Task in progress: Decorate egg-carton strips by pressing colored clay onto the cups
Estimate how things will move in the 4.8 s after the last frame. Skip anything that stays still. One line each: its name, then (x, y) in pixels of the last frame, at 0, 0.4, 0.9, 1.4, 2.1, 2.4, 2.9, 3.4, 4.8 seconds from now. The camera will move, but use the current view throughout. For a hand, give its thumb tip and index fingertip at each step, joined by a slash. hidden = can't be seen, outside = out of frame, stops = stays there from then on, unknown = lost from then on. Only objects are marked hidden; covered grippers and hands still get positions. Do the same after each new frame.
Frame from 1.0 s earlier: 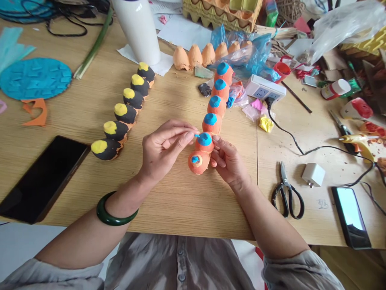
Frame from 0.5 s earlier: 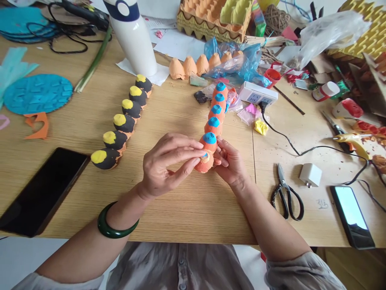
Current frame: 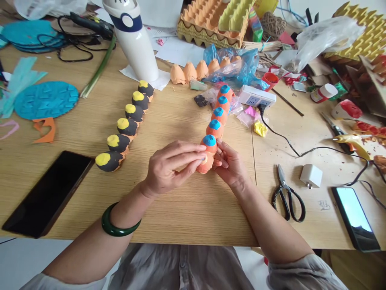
orange egg-carton strip with blue clay tips: (218, 121) (217, 121) (217, 121) (216, 122) (215, 122) (211, 121) stops
left hand: (198, 158)/(209, 155) (196, 158)/(207, 156) (203, 160)/(206, 160) (204, 160)/(202, 158) (202, 158)/(202, 156) (190, 139)/(192, 132) (202, 153)/(203, 132) (197, 152)/(204, 132) (196, 144)/(207, 133)
right hand: (213, 133)/(216, 147) (213, 134)/(216, 148) (213, 133)/(217, 148) (212, 133)/(215, 147) (212, 135)/(213, 147) (210, 139)/(208, 149) (206, 147)/(204, 150) stops

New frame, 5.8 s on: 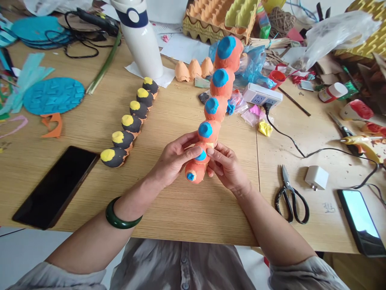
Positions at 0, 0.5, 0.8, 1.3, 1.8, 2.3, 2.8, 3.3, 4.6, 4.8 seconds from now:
left hand: (203, 147)/(207, 134) (200, 139)/(211, 134) (201, 142)/(212, 133) (203, 146)/(210, 135) (205, 149)/(206, 134) (199, 139)/(209, 137) (203, 145)/(206, 136) (203, 147)/(207, 141) (198, 142)/(206, 138) (197, 142)/(206, 137)

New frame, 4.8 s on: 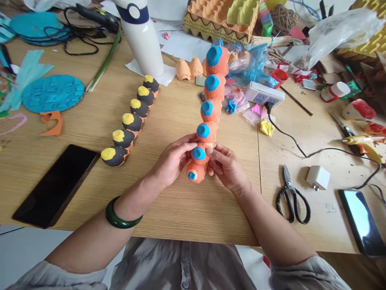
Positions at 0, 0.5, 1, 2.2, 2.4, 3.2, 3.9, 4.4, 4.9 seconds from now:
orange egg-carton strip with blue clay tips: (209, 121) (234, 111) (233, 113) (232, 113) (230, 114) (228, 115) (226, 115) (230, 115) (231, 113)
left hand: (199, 141)/(207, 136) (206, 153)/(205, 130) (210, 159)/(217, 154) (205, 153)/(218, 149) (207, 153)/(214, 148) (211, 157)/(213, 152) (211, 163)/(208, 158) (212, 157)/(207, 147) (211, 152)/(212, 138)
right hand: (206, 147)/(207, 152) (226, 133)/(225, 142) (226, 133)/(223, 141) (225, 131)/(224, 143) (224, 133)/(221, 142) (223, 131)/(222, 141) (221, 135)/(217, 141) (224, 134)/(220, 141) (225, 134)/(221, 141)

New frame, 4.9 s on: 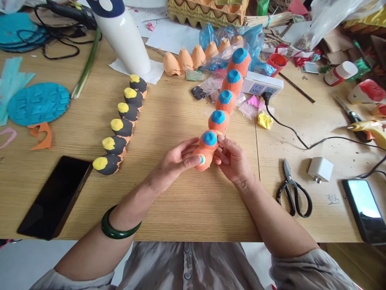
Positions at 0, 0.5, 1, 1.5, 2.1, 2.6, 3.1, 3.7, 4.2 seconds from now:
orange egg-carton strip with blue clay tips: (222, 111) (220, 111) (220, 111) (216, 111) (215, 112) (209, 104) (204, 108) (201, 107) (199, 106)
left hand: (203, 156)/(206, 138) (205, 159)/(208, 142) (204, 160)/(203, 145) (207, 162)/(209, 148) (208, 165)/(206, 141) (208, 162)/(200, 140) (199, 149)/(204, 143) (202, 156)/(204, 145) (202, 161)/(204, 147)
right hand: (218, 134)/(215, 141) (215, 134)/(214, 142) (214, 136)/(213, 143) (214, 136)/(214, 143) (213, 137)/(210, 145) (202, 145)/(202, 138) (202, 145)/(205, 142) (200, 148)/(205, 146) (196, 152)/(202, 147)

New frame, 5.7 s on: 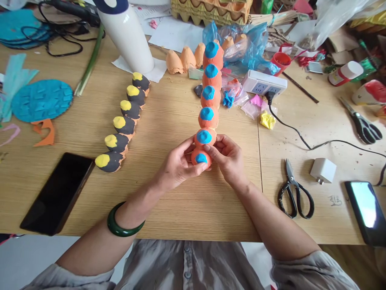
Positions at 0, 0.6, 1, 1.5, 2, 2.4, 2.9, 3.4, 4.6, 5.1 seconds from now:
left hand: (212, 163)/(209, 138) (214, 168)/(208, 135) (211, 160)/(211, 135) (206, 154)/(210, 140) (206, 156)/(208, 140) (199, 146)/(209, 139) (206, 154)/(206, 143) (207, 158)/(204, 146) (208, 156)/(209, 142) (209, 159)/(209, 142)

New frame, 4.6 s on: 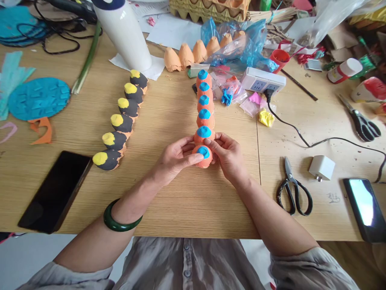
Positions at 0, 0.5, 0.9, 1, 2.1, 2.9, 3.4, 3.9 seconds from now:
orange egg-carton strip with blue clay tips: (205, 110) (207, 111) (206, 111) (207, 111) (209, 109) (211, 109) (215, 100) (213, 102)

